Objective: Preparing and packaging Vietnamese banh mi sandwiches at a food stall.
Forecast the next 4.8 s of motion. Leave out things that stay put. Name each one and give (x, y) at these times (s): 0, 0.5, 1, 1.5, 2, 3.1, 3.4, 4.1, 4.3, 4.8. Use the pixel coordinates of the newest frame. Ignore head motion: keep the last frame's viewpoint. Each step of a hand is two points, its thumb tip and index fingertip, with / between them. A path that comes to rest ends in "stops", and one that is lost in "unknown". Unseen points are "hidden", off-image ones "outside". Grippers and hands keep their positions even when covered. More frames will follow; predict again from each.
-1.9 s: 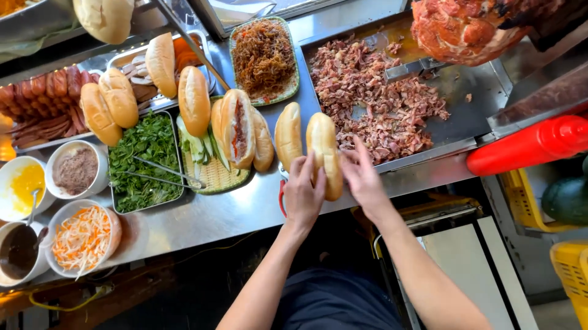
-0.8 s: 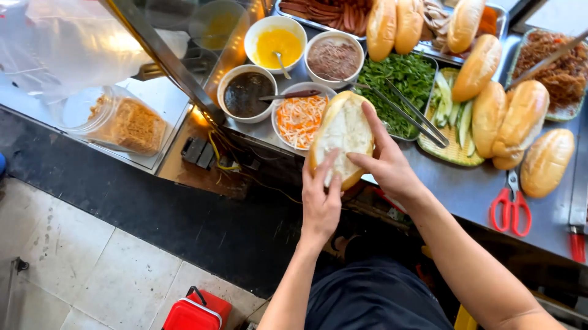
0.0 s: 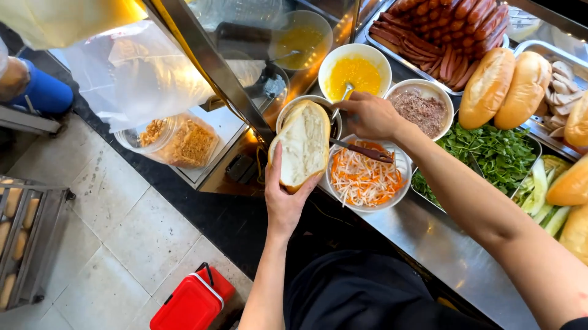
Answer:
golden baguette roll: (300, 145) (300, 128) (295, 123) (313, 89) (307, 88) (336, 104) (340, 102) (378, 91) (381, 78) (362, 87)
metal butter spoon: (343, 99) (361, 84) (360, 95) (345, 146) (335, 152) hidden hidden (345, 87) stops
long metal pâté spoon: hidden hidden hidden (392, 110) (392, 110) (399, 129) (403, 129) (418, 96) (398, 148) (406, 128)
left hand: (323, 180)/(279, 144) (317, 157)/(280, 122) (315, 147)/(277, 112) (326, 132)/(292, 80) (324, 126)/(285, 80) (350, 140)/(315, 93) (353, 139)/(320, 91) (386, 129)/(362, 68) (388, 121)/(363, 59) (366, 135)/(344, 71)
right hand: (349, 120)/(337, 105) (366, 83)/(364, 81) (384, 84)/(375, 86) (371, 152)/(360, 143) (355, 152)/(346, 146) (409, 138)/(407, 135) (413, 139)/(408, 135) (432, 116)/(428, 109) (405, 157)/(403, 149) (430, 117)/(419, 111)

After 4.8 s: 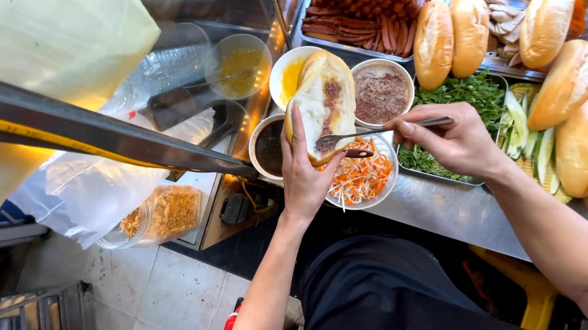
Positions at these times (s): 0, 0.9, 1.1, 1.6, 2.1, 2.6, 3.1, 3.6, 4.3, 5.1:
golden baguette roll: (322, 106) (389, 138) (475, 184) outside outside outside outside outside stops
golden baguette roll: hidden outside outside outside outside outside outside outside outside (411, 241)
long metal pâté spoon: (384, 131) (391, 115) stops
left hand: (346, 158)/(295, 109) (424, 196)/(389, 142) (504, 246)/(507, 183) outside outside outside outside outside outside (399, 266)/(389, 223)
right hand: (405, 123)/(391, 118) (465, 158)/(487, 125) outside outside outside outside outside outside outside (413, 250)/(426, 207)

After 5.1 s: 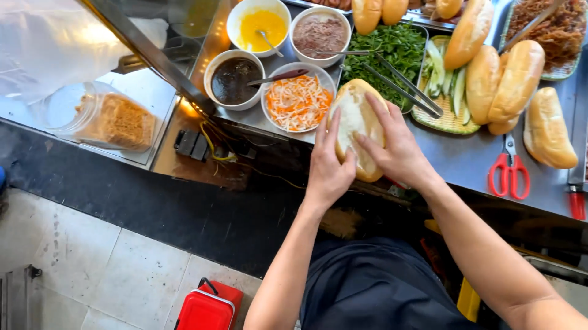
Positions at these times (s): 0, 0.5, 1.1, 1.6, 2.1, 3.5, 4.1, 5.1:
golden baguette roll: (358, 129) (265, 99) (217, 61) (219, 60) (220, 62) (232, 35) (227, 51) (241, 36)
metal butter spoon: (269, 43) (269, 43) (277, 35) (293, 24) (299, 46) (300, 24) (297, 40) (274, 34)
left hand: (348, 152)/(338, 108) (252, 105)/(244, 85) (249, 89)/(200, 73) (251, 85)/(200, 66) (252, 84)/(203, 64) (266, 69)/(210, 38) (259, 81)/(207, 54) (269, 66)/(220, 39)
right hand: (360, 136)/(368, 91) (274, 110)/(274, 52) (253, 23)/(253, 19) (277, 4)/(274, 2) (288, 16)/(285, 20) outside (291, 1)/(287, 8) (339, 28)/(346, 5)

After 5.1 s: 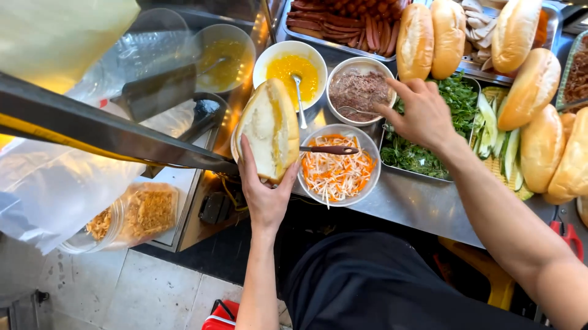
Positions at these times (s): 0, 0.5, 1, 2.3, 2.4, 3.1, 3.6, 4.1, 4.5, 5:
golden baguette roll: (269, 130) (289, 123) (293, 117) (314, 112) (306, 117) (557, 202) outside outside outside outside
long metal pâté spoon: (363, 112) (358, 98) (381, 114) (386, 63) (392, 72) (372, 122) stops
left hand: (300, 165)/(244, 132) (315, 160)/(263, 127) (319, 156)/(269, 117) (331, 157)/(290, 115) (325, 162)/(281, 122) (531, 250)/(529, 182) outside outside outside/(569, 229) outside
right hand: (376, 111)/(383, 83) (362, 102)/(356, 98) (397, 110)/(385, 110) (416, 53)/(404, 56) (416, 72)/(404, 71) outside outside outside outside outside

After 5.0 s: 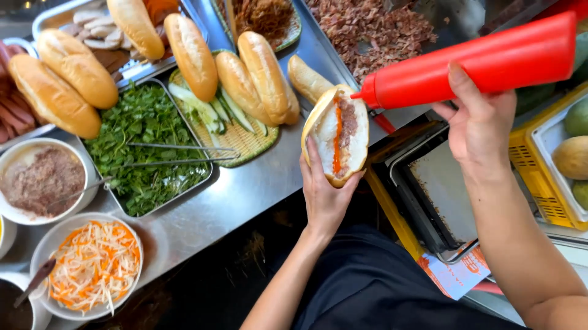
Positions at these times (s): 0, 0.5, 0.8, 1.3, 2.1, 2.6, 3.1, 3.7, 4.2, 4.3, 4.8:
golden baguette roll: (336, 135) (383, 75) (296, 122) (186, 292) (137, 316) (147, 271) (104, 270) (148, 290) (372, 179) (401, 181) (152, 281)
red squeeze bottle: (467, 67) (522, 51) (541, 46) stops
metal tongs: (179, 155) (179, 155) (179, 155) (160, 164) (142, 176) (357, 190) (331, 184) (302, 183) (473, 270) (496, 282) (318, 188)
small clear plastic scrap: hidden hidden hidden hidden hidden (352, 240) (347, 241) (332, 241) (496, 303) (496, 303) hidden
left hand: (362, 172)/(308, 138) (406, 121)/(350, 82) (323, 151)/(273, 151) (222, 292)/(168, 323) (188, 320)/outside (189, 291)/(121, 305) (154, 289)/(80, 308) (195, 320)/(124, 329) (362, 226)/(338, 180) (388, 221)/(371, 177) (208, 305)/outside
right hand: (463, 77)/(475, 58) (525, 55)/(462, 85) (455, 63)/(438, 66) (206, 171)/(194, 146) (184, 187)/(186, 170) (367, 229)/(365, 217) (355, 205)/(349, 181) (337, 205)/(329, 198) (476, 310)/(478, 292) (487, 312)/(491, 302) (348, 208)/(339, 184)

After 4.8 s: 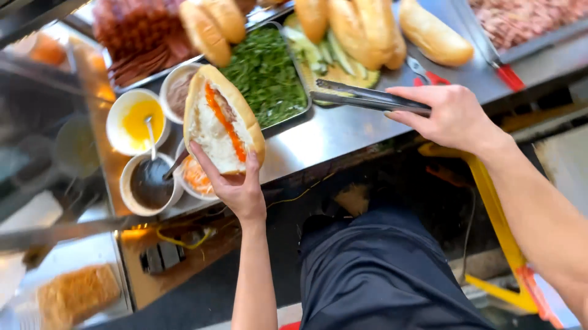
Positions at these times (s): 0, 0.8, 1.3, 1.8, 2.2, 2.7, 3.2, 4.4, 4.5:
golden baguette roll: (223, 120) (243, 109) (249, 97) (253, 103) (263, 103) (271, 73) (375, 34) outside outside
metal tongs: (372, 98) (285, 43) (276, 94) (315, 48) (316, 29) (330, 59) outside outside outside
small bunch of green herbs: hidden hidden (246, 107) (258, 101) (268, 101) (276, 77) (378, 37) outside outside
cucumber strip: hidden hidden hidden hidden (307, 40) (277, 57) (378, 37) outside outside
left hand: (256, 154)/(195, 144) (279, 112)/(223, 128) (290, 105)/(227, 117) (292, 116)/(233, 123) (301, 121)/(237, 116) (311, 90)/(251, 83) (398, 73)/(342, 40) outside outside
right hand: (395, 117)/(392, 92) (314, 57)/(308, 38) (312, 94)/(298, 74) (336, 69)/(338, 40) (331, 42)/(328, 33) (342, 84)/(346, 63) (513, 32)/(536, 12) (512, 241)/(506, 238) (514, 243)/(508, 239)

